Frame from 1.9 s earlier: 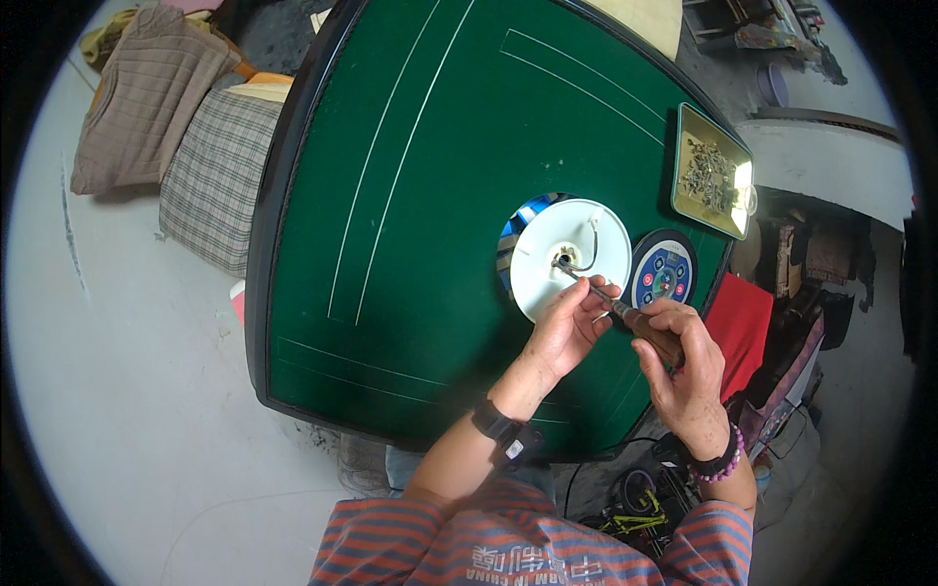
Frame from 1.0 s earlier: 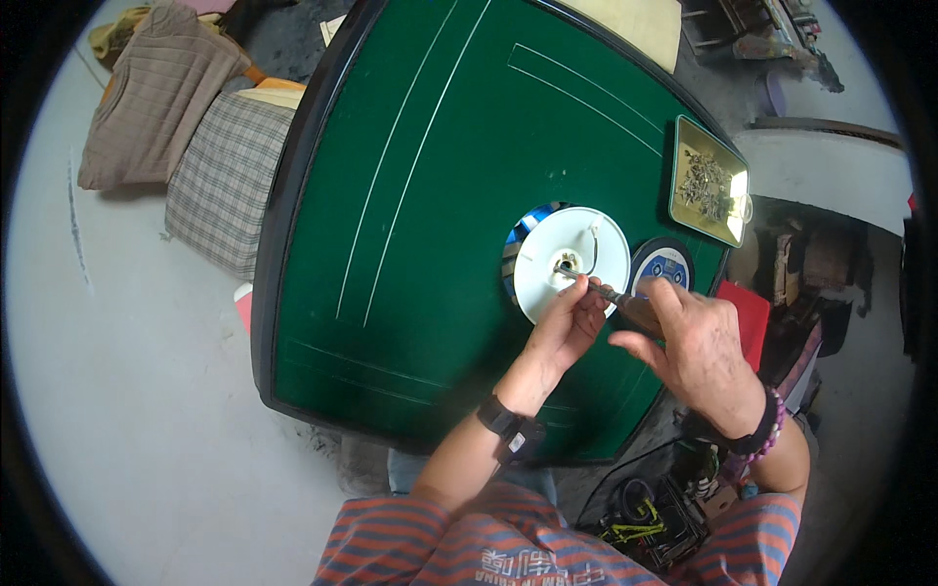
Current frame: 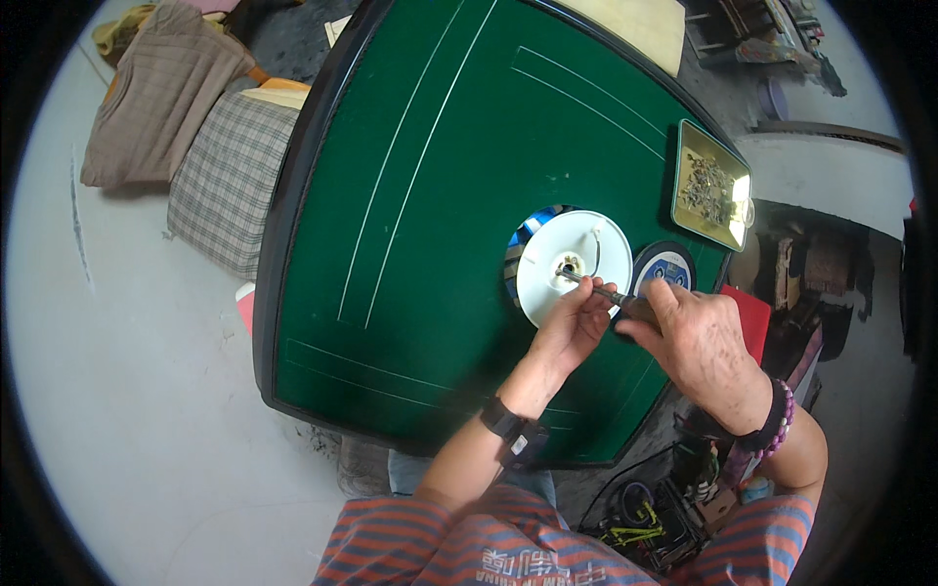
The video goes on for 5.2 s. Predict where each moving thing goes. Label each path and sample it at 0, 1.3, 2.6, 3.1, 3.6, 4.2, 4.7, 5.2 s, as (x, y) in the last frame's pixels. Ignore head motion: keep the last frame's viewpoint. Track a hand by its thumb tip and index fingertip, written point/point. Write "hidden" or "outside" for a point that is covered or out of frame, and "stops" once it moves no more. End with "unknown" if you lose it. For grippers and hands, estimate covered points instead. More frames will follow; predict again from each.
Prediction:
wooden-handled screwdriver: (620, 300) (622, 305) (637, 303) (638, 302) (626, 292) (627, 290) stops
left hand: (583, 280)/(595, 281) (579, 282)/(595, 279) (599, 272)/(617, 280) (599, 271)/(618, 277) (592, 269)/(610, 275) (596, 268)/(611, 273) stops
right hand: (641, 336)/(651, 316) (653, 340)/(655, 320) (653, 323)/(674, 307) (651, 320)/(674, 304) (647, 317)/(660, 304) (662, 317)/(663, 304) (659, 315)/(670, 291) (658, 325)/(662, 304)

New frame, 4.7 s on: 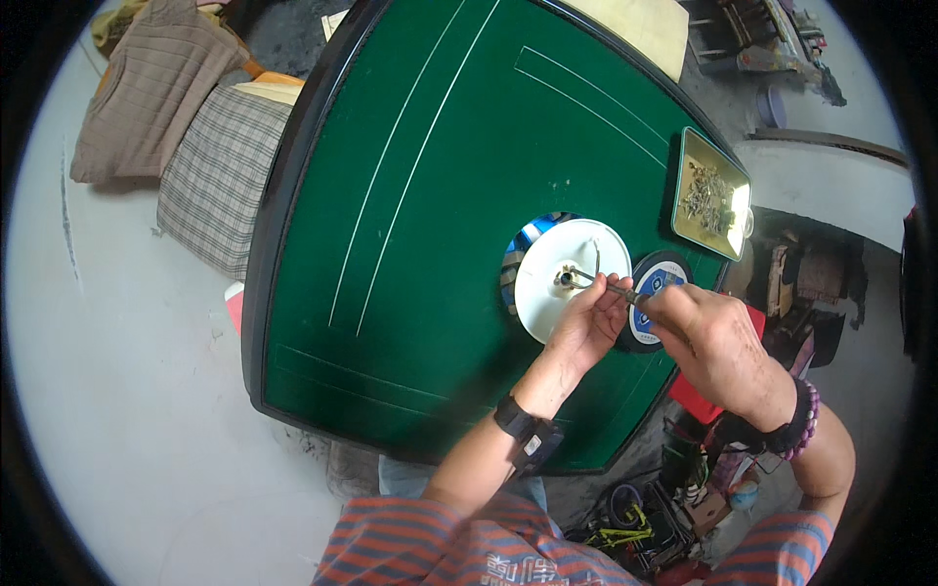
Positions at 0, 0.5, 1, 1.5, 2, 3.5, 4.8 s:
wooden-handled screwdriver: (633, 297) (634, 300) (635, 301) (639, 299) (655, 313) (598, 329) (603, 322)
white round plastic dish with wire: (572, 278) (572, 278) (572, 278) (573, 281) (570, 279) (552, 278) (550, 276)
left hand: (597, 274)/(609, 277) (601, 278)/(611, 281) (598, 276)/(615, 277) (525, 250)/(522, 239) (526, 248)/(518, 259) (517, 244)/(520, 249) (511, 251)/(516, 254)
right hand: (662, 330)/(675, 307) (660, 341)/(665, 320) (660, 333)/(667, 306) (663, 326)/(661, 300) (671, 337)/(684, 319) (587, 310)/(584, 308) (590, 304)/(589, 302)

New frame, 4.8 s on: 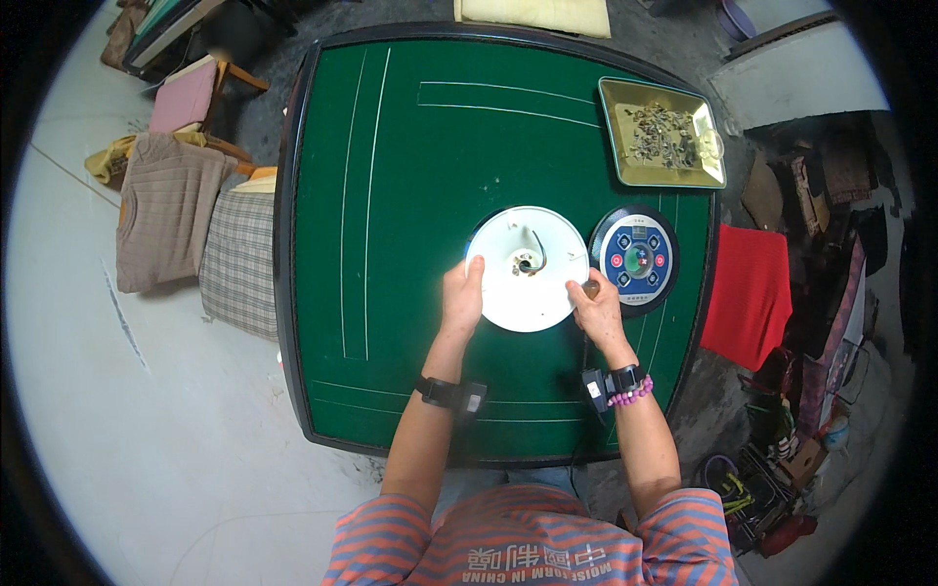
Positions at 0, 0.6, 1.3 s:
wooden-handled screwdriver: (589, 296) (598, 347) (600, 372)
left hand: (477, 257)/(488, 258) (475, 255)/(484, 253) (466, 308)/(473, 296)
right hand: (568, 283)/(570, 281) (589, 341)/(596, 339) (648, 290)/(644, 282)

